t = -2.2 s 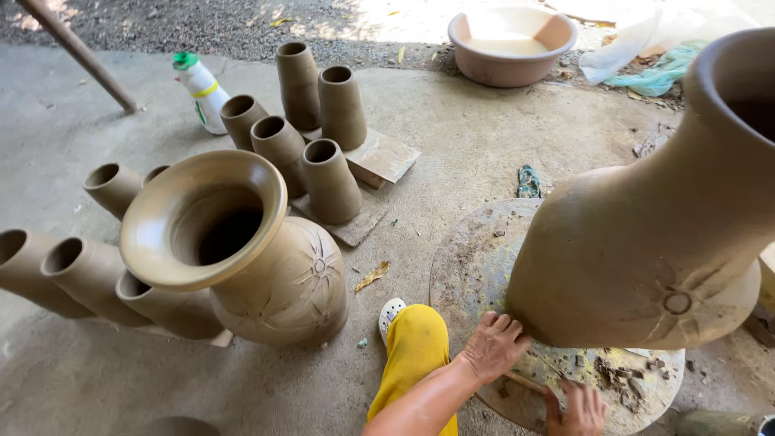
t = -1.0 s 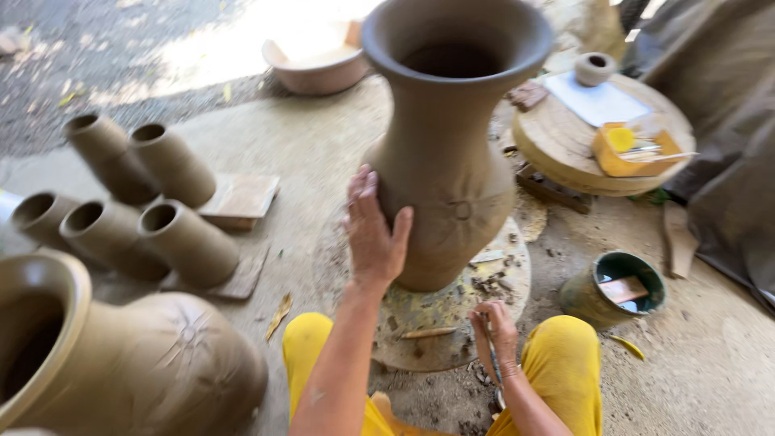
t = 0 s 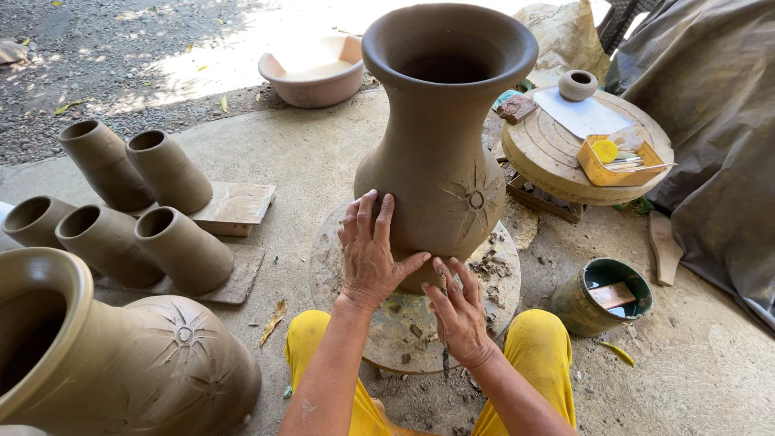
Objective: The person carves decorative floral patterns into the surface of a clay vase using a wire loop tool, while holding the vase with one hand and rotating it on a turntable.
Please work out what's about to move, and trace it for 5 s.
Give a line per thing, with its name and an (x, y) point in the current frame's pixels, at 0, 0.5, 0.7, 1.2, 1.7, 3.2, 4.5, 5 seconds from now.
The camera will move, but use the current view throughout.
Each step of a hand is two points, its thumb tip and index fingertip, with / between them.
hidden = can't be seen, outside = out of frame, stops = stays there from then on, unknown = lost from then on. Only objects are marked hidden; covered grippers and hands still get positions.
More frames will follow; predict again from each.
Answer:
tall clay vase with flared rim: (436, 157) (430, 156) (426, 156) (432, 150) (437, 141) (424, 148) (413, 138) (408, 146)
thin carving tool with dark tip: (444, 345) (444, 334) (443, 333) (442, 329) (445, 322) (437, 320) (486, 271) (530, 264)
left hand: (430, 253)/(387, 195) (437, 253)/(394, 201) (436, 252)/(392, 201) (437, 251)/(392, 200) (441, 245)/(394, 198) (428, 229)/(378, 183) (428, 101)/(352, 54) (421, 101)/(349, 63)
right hand: (434, 299)/(430, 283) (434, 294)/(431, 279) (432, 292)/(429, 278) (433, 287)/(431, 273) (437, 281)/(435, 268) (430, 290)/(426, 275) (459, 244)/(455, 226) (489, 266)/(471, 264)

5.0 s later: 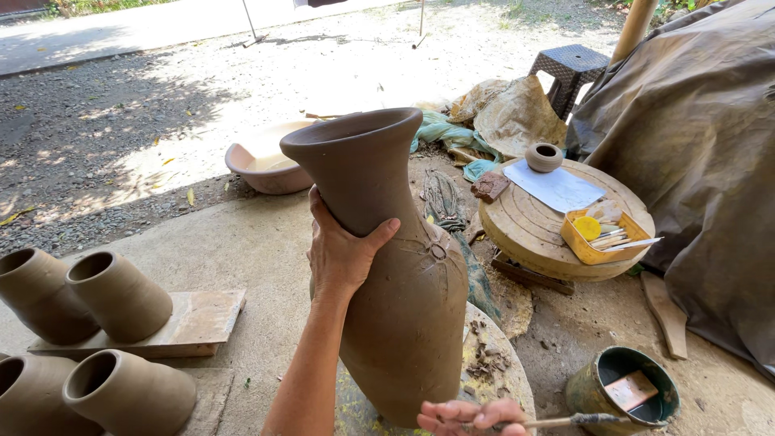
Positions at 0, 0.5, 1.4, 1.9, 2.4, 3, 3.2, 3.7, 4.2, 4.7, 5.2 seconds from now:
tall clay vase with flared rim: (390, 266) (389, 267) (391, 268) (393, 259) (393, 258) (391, 259) (393, 258) (389, 254) (392, 253) (391, 247) (389, 247)
thin carving tool with dark tip: (559, 421) hidden hidden (483, 396) (502, 399) (454, 409) (461, 404) (449, 399) (455, 398) (436, 401) (438, 402)
left hand: (399, 224)/(313, 184) (402, 227)/(316, 184) (407, 227)/(322, 182) (412, 223)/(325, 177) (410, 223)/(323, 178) (409, 228)/(322, 182) (404, 233)/(330, 190) (400, 229)/(327, 196) stops
right hand: (508, 423)/(486, 424) outside/(474, 432) (497, 431)/(488, 374) (502, 415)/(478, 388) (470, 382)/(461, 368) (427, 367)/(429, 355) (429, 358)/(435, 356) (423, 354)/(431, 355) (428, 350)/(440, 365) (424, 349)/(430, 369) (421, 349)/(431, 365)

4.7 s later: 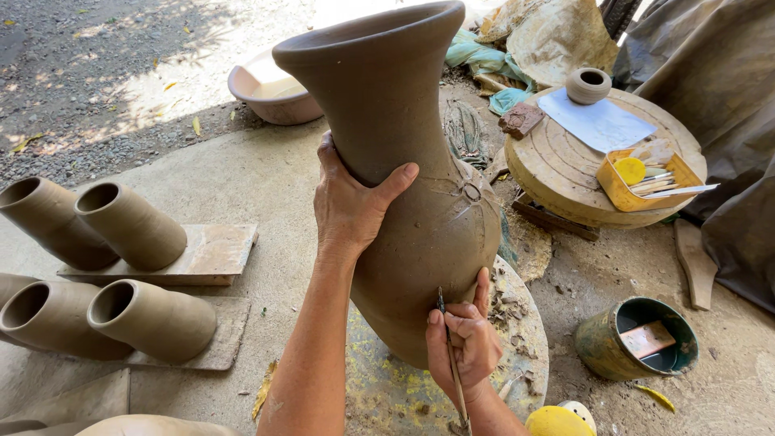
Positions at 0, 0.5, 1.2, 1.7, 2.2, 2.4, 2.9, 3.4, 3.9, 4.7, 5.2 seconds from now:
thin carving tool with dark tip: (454, 361) (456, 362) (465, 364) (473, 364) (483, 365) (486, 364) (498, 361) (502, 359) (502, 364) (494, 363) (491, 362)
right hand: (443, 306)/(450, 327) (440, 305)/(451, 323) (442, 310)/(453, 329) (446, 313)/(455, 328) (455, 316)/(461, 329) (457, 317)/(462, 327) (462, 310)/(463, 316) (461, 310)/(468, 317) (463, 309)/(471, 318) (463, 310)/(472, 324) (463, 307)/(474, 330)

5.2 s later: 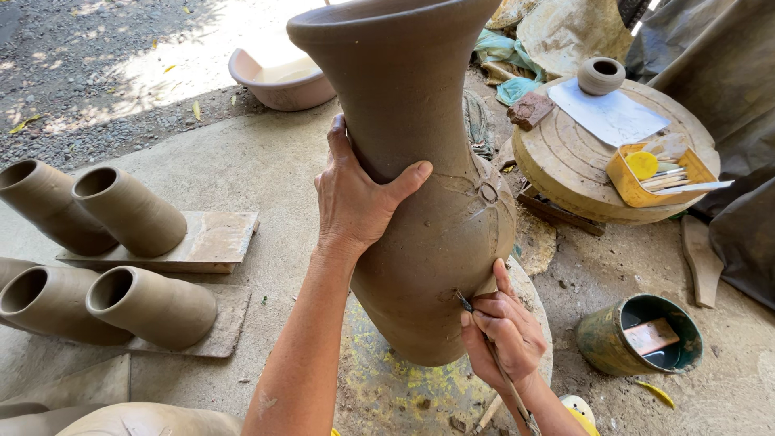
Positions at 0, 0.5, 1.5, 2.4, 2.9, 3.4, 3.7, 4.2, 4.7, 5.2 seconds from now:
thin carving tool with dark tip: (496, 360) (488, 364) (496, 372) (512, 369) (514, 376) (540, 375) (544, 377) (548, 377) (545, 375) (536, 394)
left hand: (429, 167)/(346, 112) (426, 164)/(342, 115) (423, 160)/(325, 127) (430, 158)/(322, 129) (427, 161)/(324, 126) (435, 166)/(328, 117) (448, 164)/(345, 108) (450, 164)/(354, 104) (444, 164)/(347, 106) (445, 165)/(346, 110)
right hand: (468, 302)/(479, 326) (466, 306)/(475, 329) (468, 314)/(475, 335) (469, 299)/(476, 313) (471, 309)/(481, 321) (480, 304)/(490, 312) (479, 303)/(489, 310) (481, 295)/(492, 307) (490, 299)/(499, 315) (488, 310)/(490, 329)

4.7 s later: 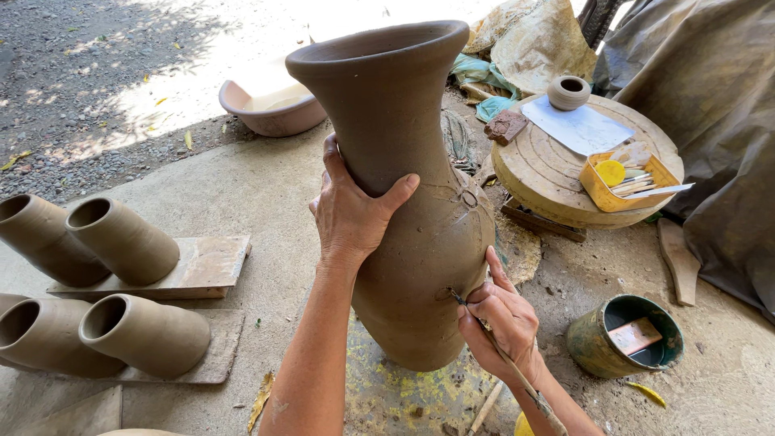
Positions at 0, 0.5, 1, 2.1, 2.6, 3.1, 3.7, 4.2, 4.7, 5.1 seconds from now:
tall clay vase with flared rim: (407, 200) (404, 200) (409, 205) (426, 248) (421, 266) (421, 266) (436, 264) (417, 229) (398, 198) (388, 191)
thin carving tool with dark tip: (507, 360) (508, 379) hidden outside stops
wooden-handled wire loop tool: (487, 407) (487, 407) (487, 407) outside hidden hidden hidden hidden hidden (426, 331)
left hand: (419, 181)/(331, 133) (420, 181)/(329, 137) (420, 190)/(329, 138) (447, 274)/(347, 197) outside outside (475, 297)/(322, 212) (451, 208)/(326, 148) (399, 162)/(340, 134) (386, 159)/(320, 119)
right hand: (468, 302)/(476, 316) (469, 314)/(471, 331) (491, 378)/(478, 366) (473, 382)/(476, 382) outside outside outside (533, 432)/(534, 400) (484, 340)/(484, 306) (439, 329)/(447, 324)

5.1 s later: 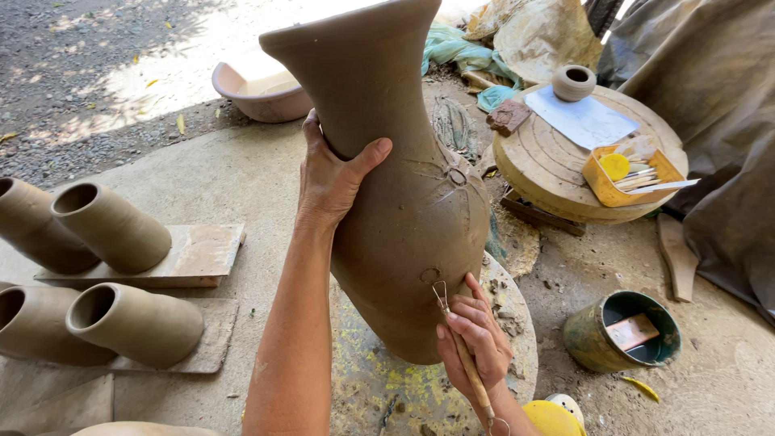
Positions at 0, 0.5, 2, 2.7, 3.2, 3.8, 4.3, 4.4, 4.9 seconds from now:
wooden-handled wire loop tool: (467, 361) (466, 361) (505, 402) (488, 345) (473, 320) (460, 304) (462, 298) (463, 295) (473, 331)
left hand: (393, 148)/(323, 103) (392, 154)/(308, 107) (386, 162)/(323, 121) (397, 158)/(316, 119) (402, 159)/(318, 120) stops
right hand: (442, 325)/(451, 320) (436, 322)/(446, 318) (474, 385)/(483, 367) (484, 345)/(488, 307) (466, 313)/(466, 299) (462, 299)/(452, 319) (460, 291)/(456, 322) (461, 290)/(458, 320) (471, 314)/(468, 345)

